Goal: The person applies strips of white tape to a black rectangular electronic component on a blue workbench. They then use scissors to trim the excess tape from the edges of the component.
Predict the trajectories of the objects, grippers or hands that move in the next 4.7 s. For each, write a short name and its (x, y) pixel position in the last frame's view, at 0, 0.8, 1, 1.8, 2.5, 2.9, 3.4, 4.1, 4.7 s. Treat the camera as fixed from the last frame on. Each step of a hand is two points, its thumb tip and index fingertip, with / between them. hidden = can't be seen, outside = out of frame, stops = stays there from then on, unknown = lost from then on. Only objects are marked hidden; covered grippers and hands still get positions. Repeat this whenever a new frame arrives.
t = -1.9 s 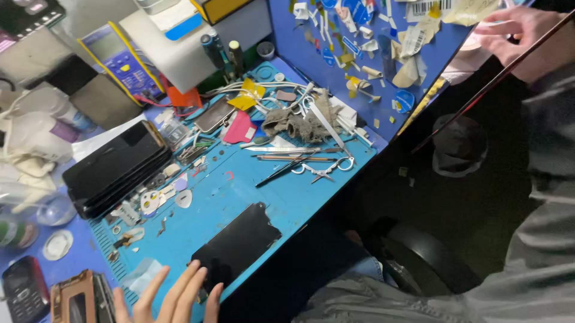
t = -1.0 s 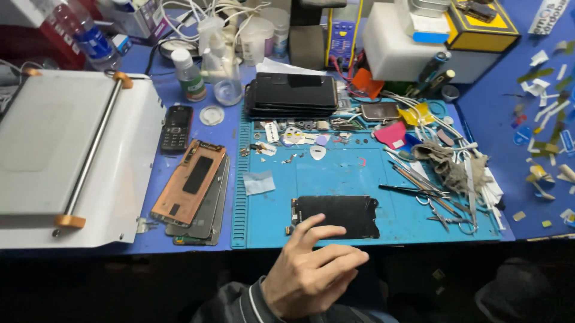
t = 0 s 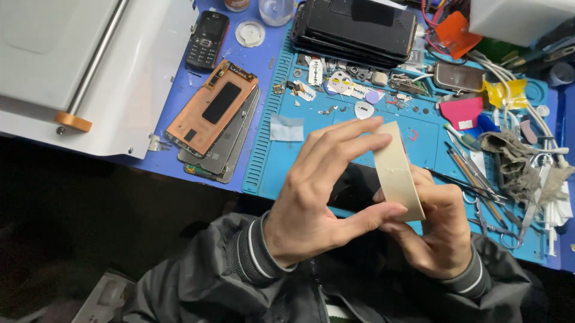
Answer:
roll of white masking tape: (398, 172) (409, 177) (414, 184) (429, 181) (424, 191) (446, 185) (473, 235) (448, 224) (447, 224)
left hand: (400, 210)/(385, 140) (401, 215)/(382, 166) (386, 180)/(385, 173) (358, 148)/(370, 123) (381, 179)/(373, 177) (343, 166)/(336, 168) (329, 201)/(323, 206) (322, 189)/(316, 192) (322, 191)/(316, 192)
right hand: (388, 222)/(407, 202) (378, 222)/(406, 206) (379, 226)/(404, 212) (401, 215)/(422, 193) (393, 220)/(416, 181) (426, 216)/(409, 177) (459, 268)/(424, 227) (437, 242)/(411, 210) (444, 238)/(408, 207)

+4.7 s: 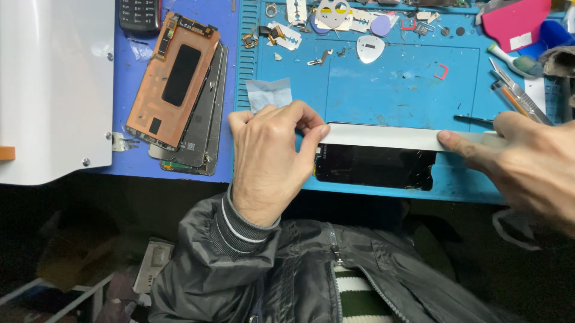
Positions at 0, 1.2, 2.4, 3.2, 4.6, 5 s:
roll of white masking tape: (496, 142) (487, 141) hidden outside hidden outside
left hand: (325, 130)/(317, 133) (322, 129)/(313, 134) (316, 104)/(313, 67) (399, 186)/(377, 103) (516, 188)/(523, 107) (498, 113)/(498, 106)
right hand: (489, 160)/(443, 125) (497, 162)/(439, 125) (494, 149)/(450, 113) (489, 136)/(461, 114) (492, 97)/(504, 101) (504, 104)/(516, 116)

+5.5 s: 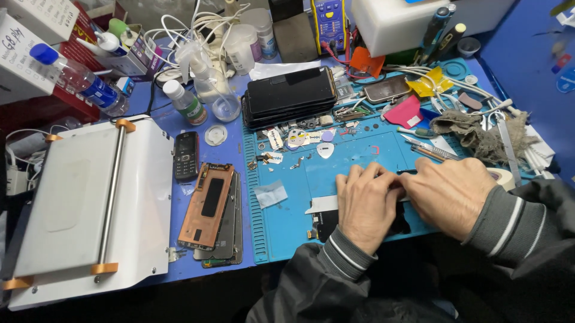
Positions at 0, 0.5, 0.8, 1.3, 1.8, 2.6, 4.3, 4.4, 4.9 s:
roll of white masking tape: (494, 180) (477, 181) (460, 173) (482, 218) (442, 237) (427, 247) (444, 222) (442, 221) (439, 221)
left hand: (400, 187)/(395, 189) (398, 184)/(398, 187) (395, 186)/(394, 189) (384, 178)/(374, 138) (399, 258)/(397, 257) (309, 246)/(302, 259) (303, 225)/(295, 235) stops
right hand: (409, 188)/(418, 189) (417, 187)/(422, 197) (420, 190)/(423, 205) (451, 235)/(443, 225) (417, 264)/(402, 240) (430, 274)/(393, 246) (447, 235)/(421, 234) (446, 235)/(408, 223) (441, 224)/(416, 231)

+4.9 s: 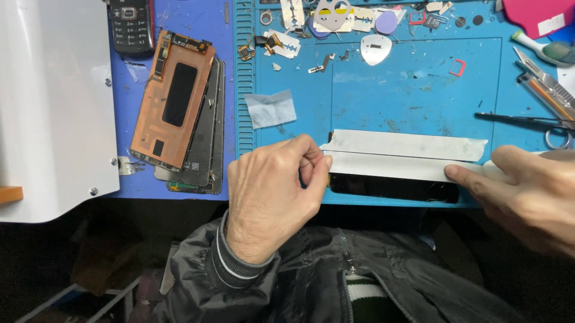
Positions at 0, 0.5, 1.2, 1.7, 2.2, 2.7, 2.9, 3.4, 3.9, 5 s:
roll of white masking tape: (501, 170) (501, 172) (498, 169) (488, 167) (492, 164) outside outside outside outside outside
left hand: (323, 160)/(308, 175) (324, 161)/(309, 176) (321, 160)/(309, 175) (327, 155)/(309, 165) (366, 198)/(351, 157) (445, 237)/(429, 148) (466, 234)/(470, 146) (435, 217)/(482, 144) (474, 190)/(509, 147) (493, 149)/(492, 151)
right hand: (502, 174)/(460, 172) (506, 185)/(457, 153) (502, 194)/(445, 154) (484, 191)/(447, 151) (477, 184)/(459, 150) (472, 179)/(467, 153) (473, 172)/(466, 148) (497, 144)/(511, 158) (511, 143)/(521, 149) (502, 147)/(512, 148)

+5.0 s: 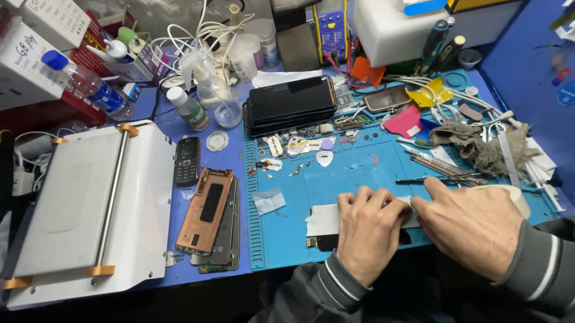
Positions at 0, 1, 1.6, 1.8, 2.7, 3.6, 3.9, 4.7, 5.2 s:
roll of white masking tape: (497, 203) (478, 207) (461, 221) (451, 218) (423, 270) (461, 242) (470, 236) (472, 239) (470, 240)
left hand: (402, 210)/(403, 212) (394, 214)/(399, 215) (408, 212)/(409, 205) (413, 223)/(415, 225) (335, 261)/(325, 276) (302, 253)/(294, 266) (306, 256)/(296, 269) stops
right hand: (423, 214)/(432, 215) (427, 221)/(427, 227) (435, 228)/(433, 222) (426, 235)/(411, 207) (418, 314)/(386, 276) unknown

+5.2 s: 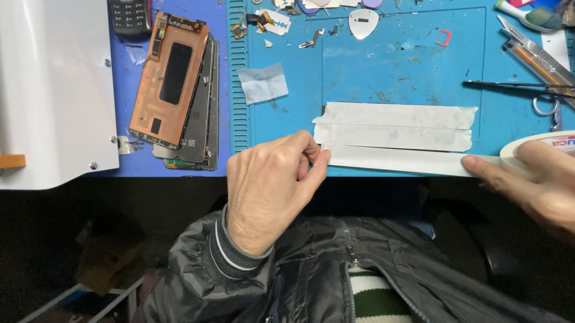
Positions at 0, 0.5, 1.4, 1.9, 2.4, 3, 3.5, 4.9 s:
roll of white masking tape: (541, 154) (541, 154) (538, 154) (538, 153) (537, 149) (556, 131) outside outside
left hand: (322, 153)/(306, 167) (324, 154)/(306, 166) (322, 153)/(306, 165) (323, 152)/(306, 165) (326, 149)/(307, 161) (388, 165)/(377, 142) (405, 186)/(414, 128) (393, 188)/(377, 138)
right hand: (525, 181)/(468, 150) (527, 185)/(467, 146) (530, 178)/(463, 146) (518, 179)/(463, 145) (508, 173)/(464, 143) (516, 163)/(478, 132) (503, 145)/(487, 137) (508, 143)/(495, 137)

